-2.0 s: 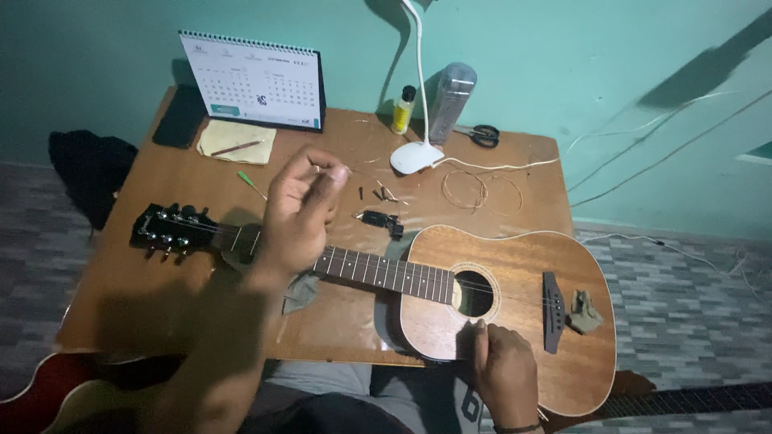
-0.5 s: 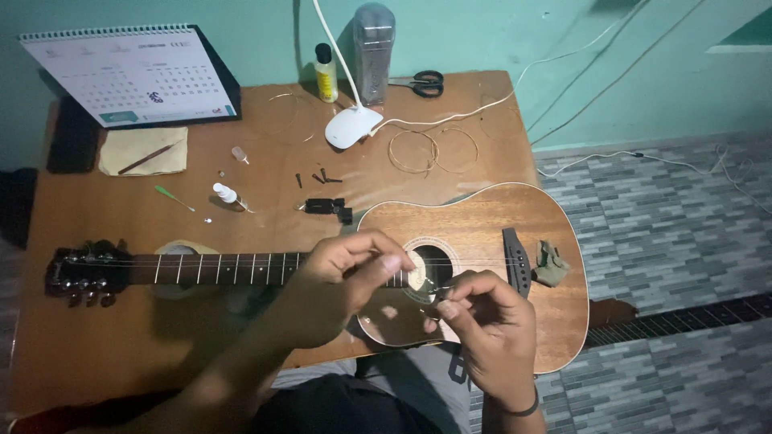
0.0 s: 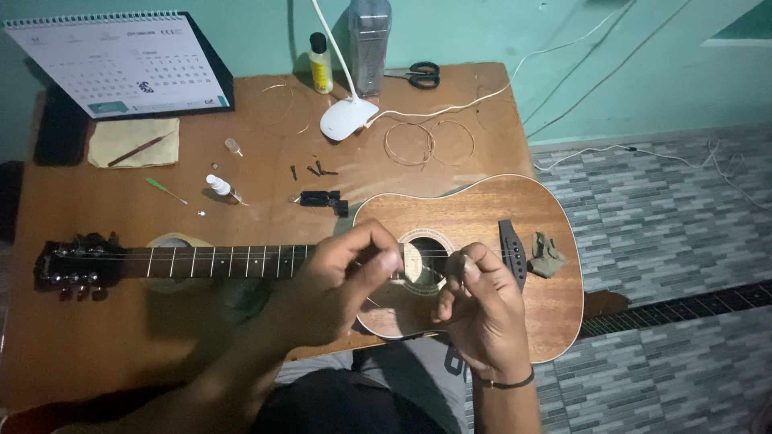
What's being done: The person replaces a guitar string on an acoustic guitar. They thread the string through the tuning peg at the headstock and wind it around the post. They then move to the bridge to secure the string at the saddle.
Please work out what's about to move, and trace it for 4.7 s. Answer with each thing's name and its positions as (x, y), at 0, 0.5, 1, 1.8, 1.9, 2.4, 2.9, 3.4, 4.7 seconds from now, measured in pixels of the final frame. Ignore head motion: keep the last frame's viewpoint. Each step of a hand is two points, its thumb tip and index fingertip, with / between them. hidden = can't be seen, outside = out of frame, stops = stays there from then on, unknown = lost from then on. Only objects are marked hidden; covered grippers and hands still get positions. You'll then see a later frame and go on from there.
thin metal guitar string: (432, 265) (423, 278) (417, 289) (424, 272) (423, 271) (418, 284) (418, 282) (415, 285) (412, 268)
left hand: (393, 257)/(392, 276) (422, 282)/(402, 281) (407, 288)/(392, 283) (401, 284)/(371, 285) (401, 279)/(378, 279) (413, 292)/(378, 288) (412, 280)/(388, 287) (402, 276)/(380, 287) (391, 264)/(373, 272)
right hand: (464, 267)/(464, 271) (421, 280)/(428, 277) (416, 302)/(451, 294) (453, 276)/(465, 255) (453, 290)/(466, 265) (425, 296)/(446, 276) (430, 286)/(421, 285) (425, 304)/(428, 296) (425, 275)/(425, 282)

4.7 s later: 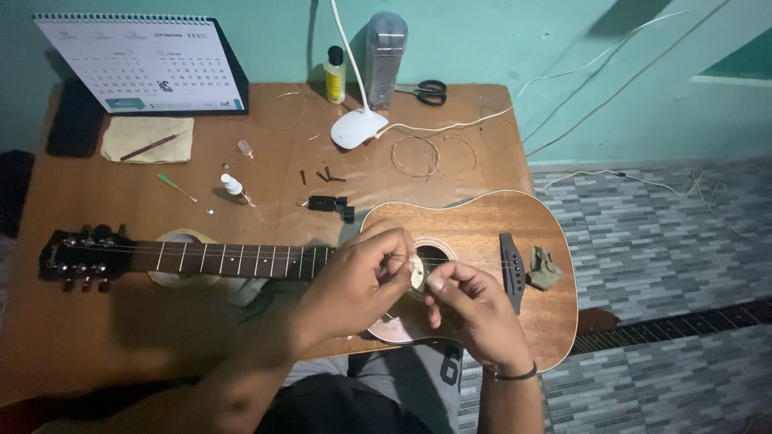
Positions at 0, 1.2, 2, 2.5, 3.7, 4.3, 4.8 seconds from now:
thin metal guitar string: (423, 272) (426, 271) (455, 275) (446, 268) (448, 271) (446, 259) (456, 308)
left hand: (405, 268)/(389, 274) (412, 267)/(411, 268) (436, 283)/(438, 273) (420, 276)/(424, 281) (425, 293)/(421, 280) (397, 241)/(399, 261) (431, 348)/(435, 366)
right hand: (434, 281)/(434, 288) (437, 273)/(432, 292) (496, 252)/(484, 259) (497, 252)/(487, 260) (505, 259)/(500, 262) (509, 264)/(501, 269) (475, 276)/(492, 282)

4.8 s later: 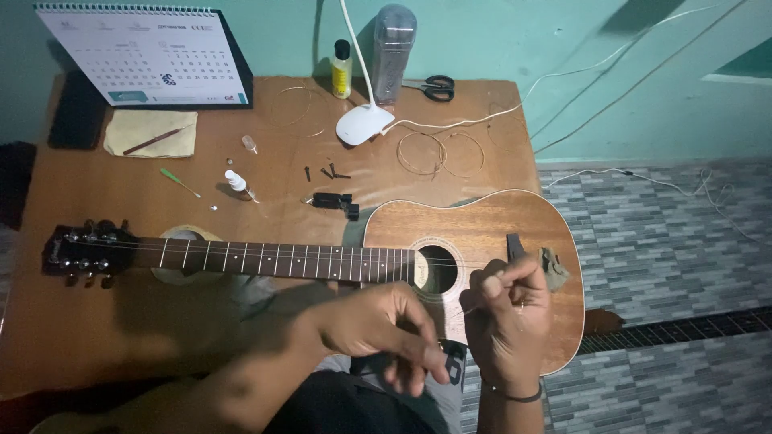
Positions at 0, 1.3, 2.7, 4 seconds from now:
thin metal guitar string: (464, 313) (455, 314) (450, 295) (433, 296)
left hand: (438, 355)/(442, 372) (426, 339)/(439, 344) (451, 356)/(452, 341) (390, 274)/(399, 281)
right hand: (485, 281)/(502, 287) (496, 257)/(521, 293) (484, 253)/(500, 273) (468, 257)/(486, 283)

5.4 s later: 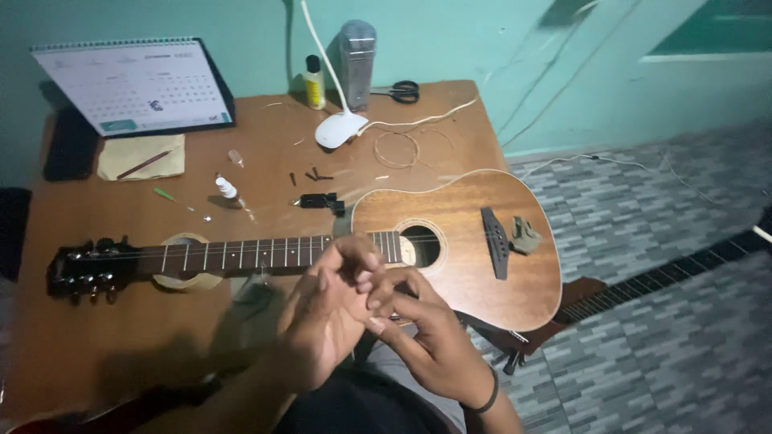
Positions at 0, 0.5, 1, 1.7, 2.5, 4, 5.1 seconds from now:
thin metal guitar string: (376, 307) (390, 303) (434, 265) (479, 208) (500, 265) (443, 212) (437, 198)
left hand: (328, 272)/(370, 274) (342, 293)/(337, 251) (389, 245)/(372, 232) (429, 191)/(413, 195) (462, 247)/(458, 263) (363, 178)/(399, 220) (326, 161)/(364, 201)
right hand: (369, 323)/(375, 325) (463, 340)/(451, 326) (506, 303)/(502, 296) (577, 271)/(556, 255) (542, 276)/(550, 270) (530, 221)/(530, 215) (512, 213)/(510, 207)

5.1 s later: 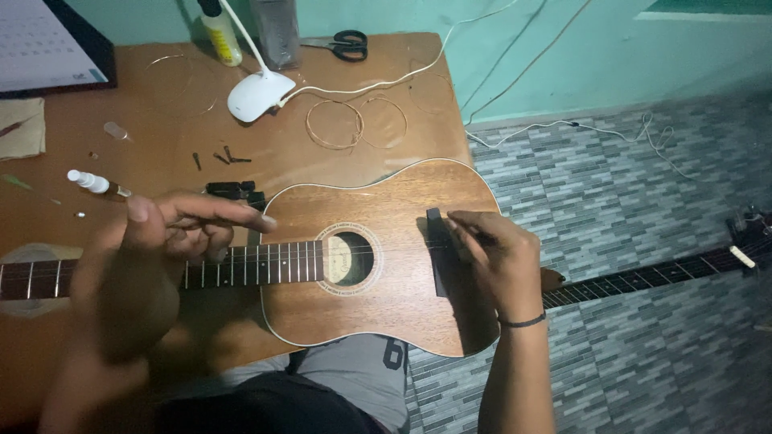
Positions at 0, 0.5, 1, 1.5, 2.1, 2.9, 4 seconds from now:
thin metal guitar string: (350, 219) (295, 237) (127, 254) outside outside outside (272, 257)
black bridge pin: (240, 160) (240, 160) (240, 160) (240, 160) (240, 160) hidden (352, 255)
left hand: (138, 199)/(246, 226) (115, 203)/(182, 225) outside outside outside outside (199, 266)/(207, 253)
right hand: (454, 229)/(452, 221) (423, 244)/(427, 235) (332, 244)/(328, 236) outside outside (236, 157)/(238, 148) (364, 267)/(359, 255)

